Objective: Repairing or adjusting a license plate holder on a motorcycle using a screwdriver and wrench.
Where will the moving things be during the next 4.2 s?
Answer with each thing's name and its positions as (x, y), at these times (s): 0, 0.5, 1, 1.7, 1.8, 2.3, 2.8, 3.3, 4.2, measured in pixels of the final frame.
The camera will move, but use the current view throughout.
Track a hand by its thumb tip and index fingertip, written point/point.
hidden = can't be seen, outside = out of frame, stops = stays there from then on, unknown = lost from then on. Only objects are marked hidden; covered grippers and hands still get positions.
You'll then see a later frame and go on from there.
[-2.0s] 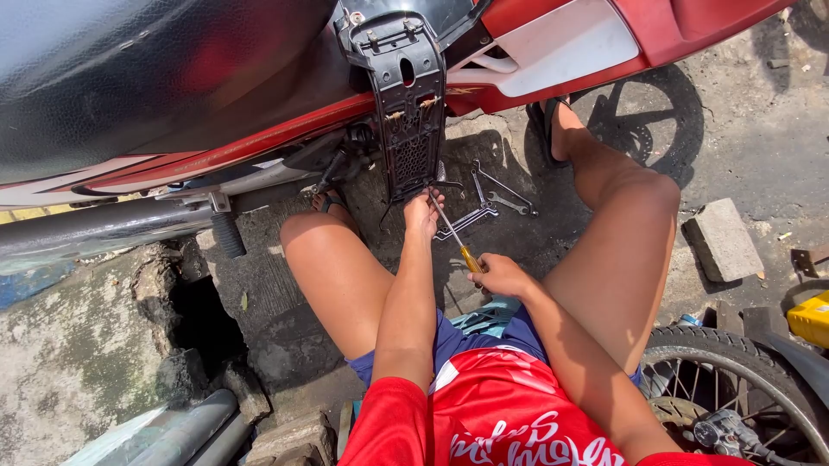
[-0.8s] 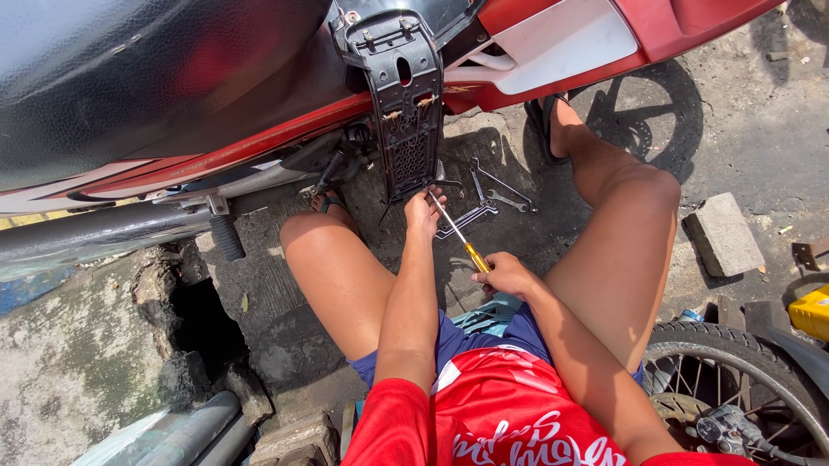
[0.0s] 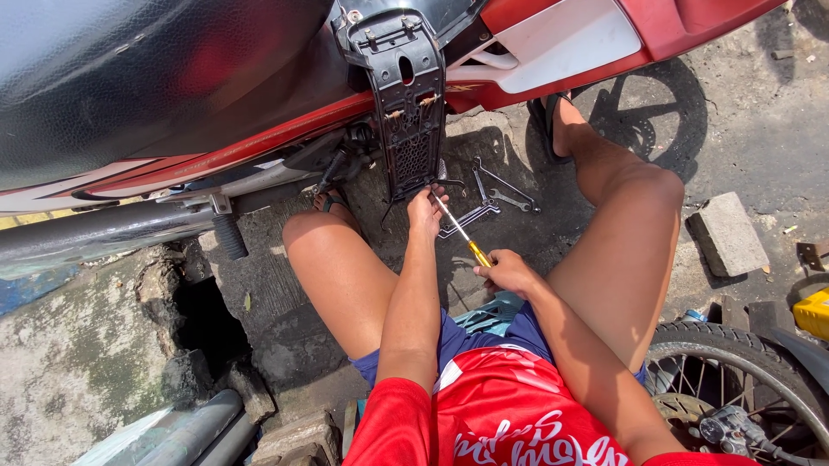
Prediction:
yellow-handled screwdriver: (465, 237) (464, 237) (465, 237) (473, 244) (475, 241) (489, 241) (492, 240) (491, 237) (523, 213)
left hand: (426, 187)/(434, 185) (425, 189)/(435, 186) (426, 189)/(435, 186) (427, 196)/(437, 196) (426, 198)/(436, 198) (425, 211)/(433, 209) (427, 214)/(435, 210) (439, 224)/(441, 215) (460, 248)/(461, 246)
right hand: (476, 270)/(482, 270) (475, 267)/(483, 262) (478, 265)/(481, 264) (490, 267)/(489, 262) (490, 268)/(493, 261) (499, 267)/(505, 259) (500, 268)/(506, 261) (497, 270)/(501, 264) (513, 242)/(515, 242)

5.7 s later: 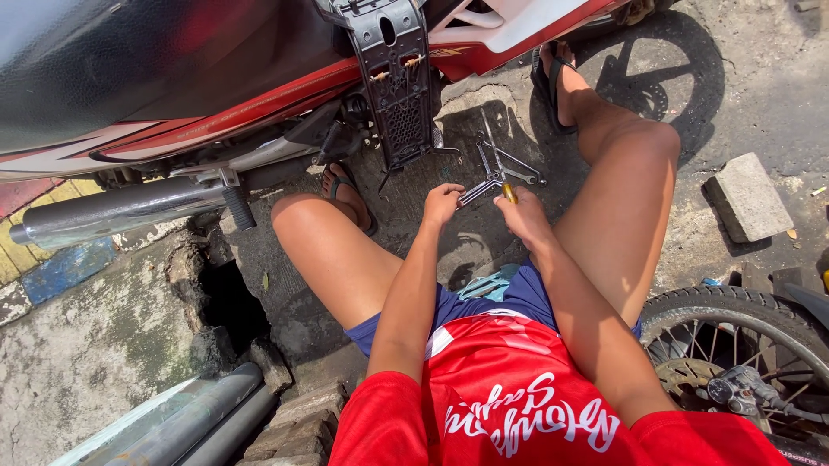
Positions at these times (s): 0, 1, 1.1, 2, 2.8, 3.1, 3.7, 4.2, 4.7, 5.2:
yellow-handled screwdriver: (501, 171) (461, 197) (461, 198) (457, 196) (451, 194) (454, 193) (448, 200) stops
left hand: (458, 196)/(465, 189) (443, 180)/(431, 164) (442, 180)/(432, 164) (440, 177)/(429, 162) (438, 177)/(425, 161) (437, 180)/(419, 159) (434, 176)/(421, 156) (439, 175)/(420, 158) (439, 175)/(419, 160) (450, 180)/(448, 182)
right hand: (496, 200)/(501, 201) (466, 214)/(472, 219) (466, 214)/(472, 219) (464, 210)/(464, 220) (458, 203)/(452, 200) (459, 209)/(461, 202) (455, 215)/(452, 210) (459, 224)/(459, 212) (467, 238)/(465, 224) (465, 245)/(472, 222)

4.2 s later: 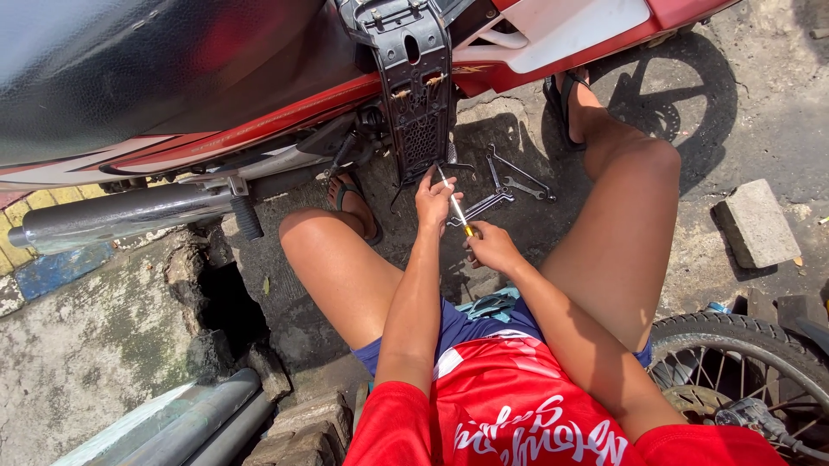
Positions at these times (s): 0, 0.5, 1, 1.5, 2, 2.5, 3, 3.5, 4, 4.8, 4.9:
left hand: (449, 187)/(430, 169) (449, 187)/(428, 171) (460, 192)/(456, 194) (455, 192)/(455, 194) (465, 198)/(460, 207) (468, 203)/(462, 207) (464, 201)/(465, 204) (463, 202)/(467, 204) (469, 203)/(466, 214) stops
right hand: (470, 240)/(469, 227) (477, 254)/(474, 239) (473, 261)/(481, 238) (476, 263)/(477, 251) (473, 265)/(481, 249) (478, 257)/(490, 239) (481, 260)/(485, 245) (482, 250)/(482, 244) (475, 259)/(488, 245) (479, 257)/(491, 241) (480, 255)/(492, 239)

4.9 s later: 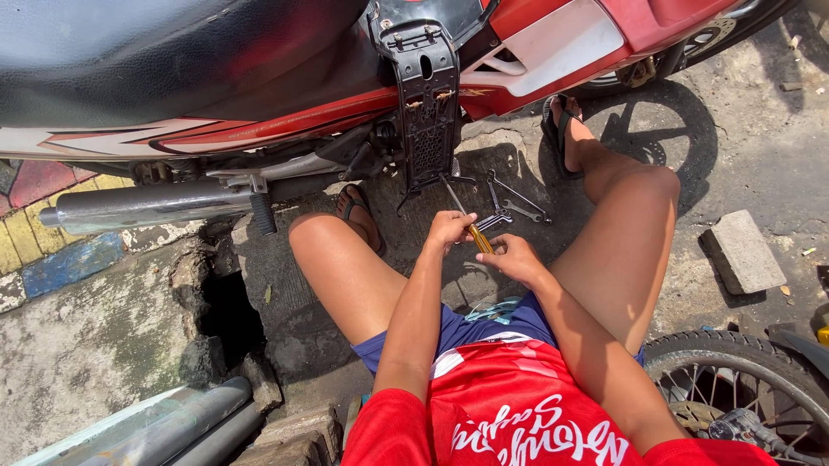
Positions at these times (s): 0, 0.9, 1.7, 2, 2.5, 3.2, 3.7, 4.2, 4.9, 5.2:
left hand: (472, 215)/(469, 224) (472, 219)/(467, 228) (469, 218)/(467, 228) (469, 218)/(467, 228) (469, 220)/(466, 230) (468, 222)/(465, 232) (465, 219)/(466, 230) (466, 218)/(467, 230) (453, 207)/(454, 209) (454, 205)/(453, 206)

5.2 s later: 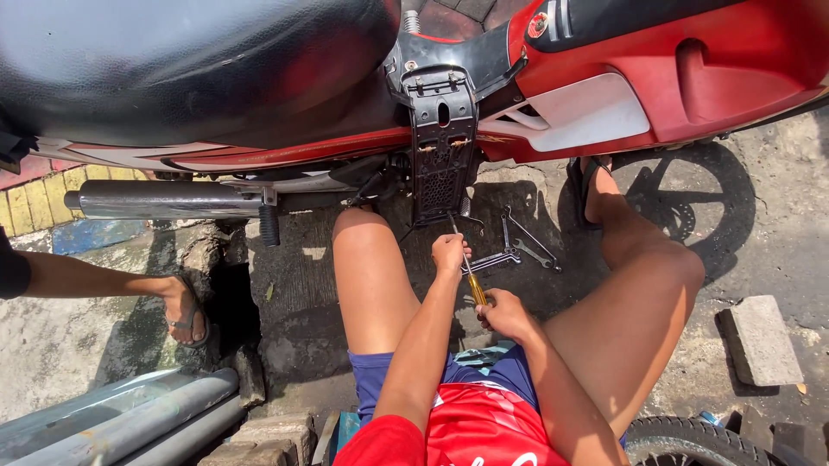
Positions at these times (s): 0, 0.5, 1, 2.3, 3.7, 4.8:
left hand: (460, 237)/(460, 237) (457, 232)/(449, 231) (423, 206)/(401, 199) (447, 217)/(447, 221) (441, 212)/(450, 215) (440, 216)/(448, 217)
right hand: (480, 308)/(484, 298) (479, 308)/(483, 299) (479, 308)/(481, 301) (474, 307)/(478, 299) (458, 309)/(463, 302) (464, 308)/(473, 301)

